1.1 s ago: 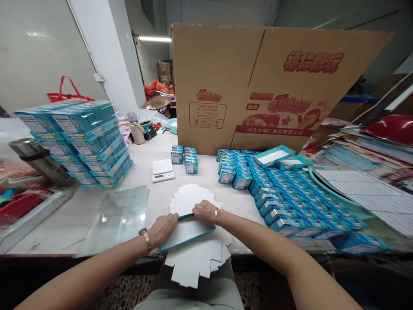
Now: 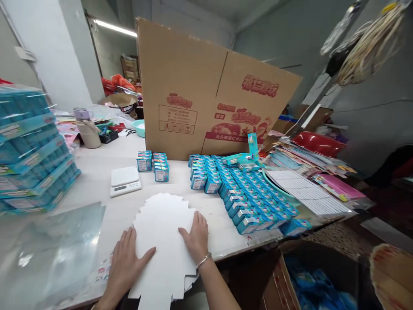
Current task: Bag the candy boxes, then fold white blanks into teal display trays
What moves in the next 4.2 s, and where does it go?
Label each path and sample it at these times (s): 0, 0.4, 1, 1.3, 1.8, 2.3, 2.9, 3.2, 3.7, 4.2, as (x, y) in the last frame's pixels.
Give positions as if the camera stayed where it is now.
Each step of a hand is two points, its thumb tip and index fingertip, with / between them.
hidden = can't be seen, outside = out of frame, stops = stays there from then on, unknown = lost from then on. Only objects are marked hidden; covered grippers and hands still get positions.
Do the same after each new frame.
teal and white cardboard display tray: (163, 250) (167, 250) (166, 247) (166, 244) (167, 252) (166, 260) (161, 263) (151, 262) (156, 253) (159, 252)
left hand: (152, 246)/(134, 227) (138, 231)/(122, 214) (139, 216)/(156, 212) (146, 215)/(156, 207) (157, 208)/(152, 200) (155, 207)/(158, 201) (159, 205)/(161, 202) (158, 240)/(164, 226) (158, 246)/(159, 238) (142, 244)/(150, 243)
right hand: (183, 227)/(194, 212) (191, 215)/(190, 199) (192, 209)/(189, 195) (189, 205)/(180, 201) (178, 204)/(178, 198) (168, 213)/(167, 208) (163, 213)/(160, 208) (185, 227)/(183, 219) (174, 229)/(173, 226) (175, 229)/(173, 231)

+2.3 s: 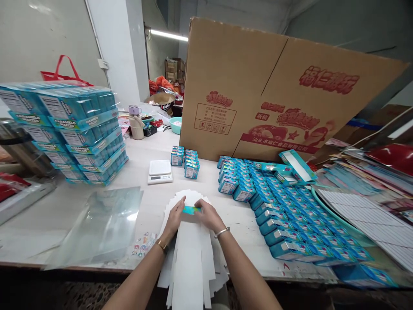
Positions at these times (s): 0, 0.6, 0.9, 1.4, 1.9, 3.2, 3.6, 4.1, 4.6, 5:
teal and white cardboard display tray: (190, 257) (185, 257) (175, 253) (181, 246) (183, 247) (192, 256) (186, 264) (178, 265) (175, 252) (178, 252)
left hand: (184, 202)/(187, 196) (188, 201)/(189, 198) (184, 235)/(190, 223) (184, 241)/(185, 233) (169, 234)/(176, 235) (185, 223)/(185, 214) (182, 222)/(184, 212) (183, 222)/(185, 212) (174, 241)/(185, 219) (183, 249)/(185, 227)
right hand: (195, 211)/(194, 205) (190, 209)/(187, 203) (210, 229)/(209, 221) (199, 228)/(198, 225) (200, 229)/(198, 230) (198, 210)/(195, 212) (195, 215)/(194, 218) (192, 228)/(189, 222) (203, 233)/(204, 228) (192, 239)/(189, 224)

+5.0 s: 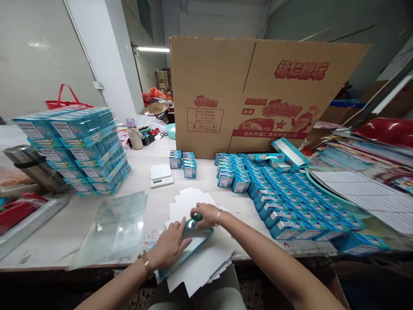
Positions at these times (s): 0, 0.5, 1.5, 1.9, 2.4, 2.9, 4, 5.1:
teal and white cardboard display tray: (184, 245) (182, 248) (270, 161) stops
teal and white cardboard display tray: hidden (193, 235) (193, 235) (193, 235) (193, 235) (196, 232) (196, 245) (193, 257)
left hand: (186, 239)/(187, 220) (170, 235)/(173, 237) (181, 230)/(168, 210) (181, 230)/(171, 213) (180, 229)/(169, 214) (172, 206)/(177, 196) (189, 199)/(191, 196) (190, 201)/(193, 199)
right hand: (194, 229)/(191, 218) (192, 225)/(191, 222) (240, 190)/(242, 184) (221, 221)/(233, 214) (219, 217)/(221, 211) (227, 199)/(229, 192) (206, 196)/(201, 201) (197, 211)/(195, 208)

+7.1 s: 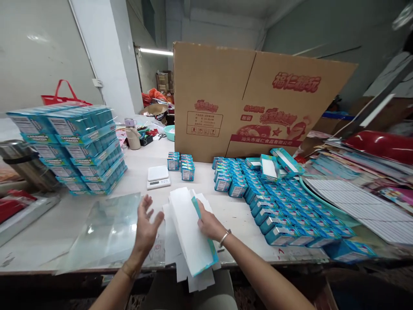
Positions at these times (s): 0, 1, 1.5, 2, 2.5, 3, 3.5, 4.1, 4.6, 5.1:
teal and white cardboard display tray: (194, 232) (187, 251) (186, 256) (185, 256) (182, 239) (179, 244) (210, 195) (265, 174) stops
left hand: (164, 209)/(150, 194) (186, 219)/(178, 202) (184, 220)/(184, 208) (187, 222)/(186, 209) (178, 228)/(187, 217) (166, 232)/(170, 234) (157, 213)/(149, 199) (180, 229)/(168, 216) (177, 230)/(166, 216) (176, 230)/(165, 216)
right hand: (200, 222)/(195, 200) (200, 207)/(204, 201) (191, 219)/(189, 216) (193, 220)/(190, 217) unknown

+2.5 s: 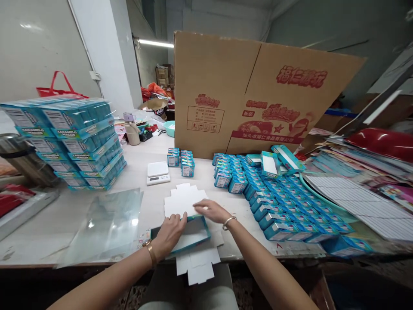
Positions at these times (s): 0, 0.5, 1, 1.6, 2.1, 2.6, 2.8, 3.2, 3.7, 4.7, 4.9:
teal and white cardboard display tray: (183, 235) (180, 240) (210, 191) (266, 171) stops
teal and white cardboard display tray: (187, 202) (187, 202) (187, 202) (187, 202) (187, 202) (187, 202) (190, 226) (185, 234) (187, 239) (191, 243) (188, 247)
left hand: (178, 225)/(187, 213) (167, 228)/(171, 230) (157, 209)/(149, 195) (180, 225)/(169, 212) (177, 226)/(167, 212) (176, 226)/(165, 213) (175, 226)/(166, 213) (163, 206)/(167, 200) (162, 202)/(172, 193) (184, 198)/(184, 194) (185, 198)/(189, 196)

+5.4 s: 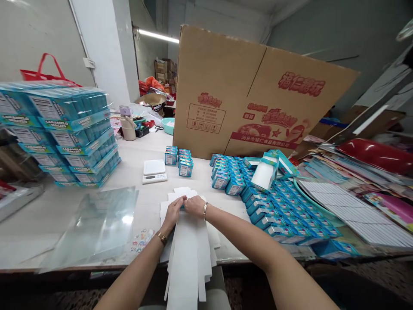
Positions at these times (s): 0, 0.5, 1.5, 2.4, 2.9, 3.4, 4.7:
teal and white cardboard display tray: (187, 254) (170, 245) (177, 228) (177, 233) (183, 244) (184, 247) (178, 246)
left hand: (184, 199)/(187, 198) (187, 212)/(190, 202) (179, 214)/(186, 204) (167, 221)/(172, 222) (174, 216)/(176, 216) (152, 207)/(139, 197) (166, 208)/(174, 199)
right hand: (188, 208)/(187, 208) (198, 212)/(196, 207) (190, 211)/(190, 209) (193, 216)/(192, 217) (181, 221)/(181, 214) (187, 221)/(182, 200) (192, 205)/(188, 207)

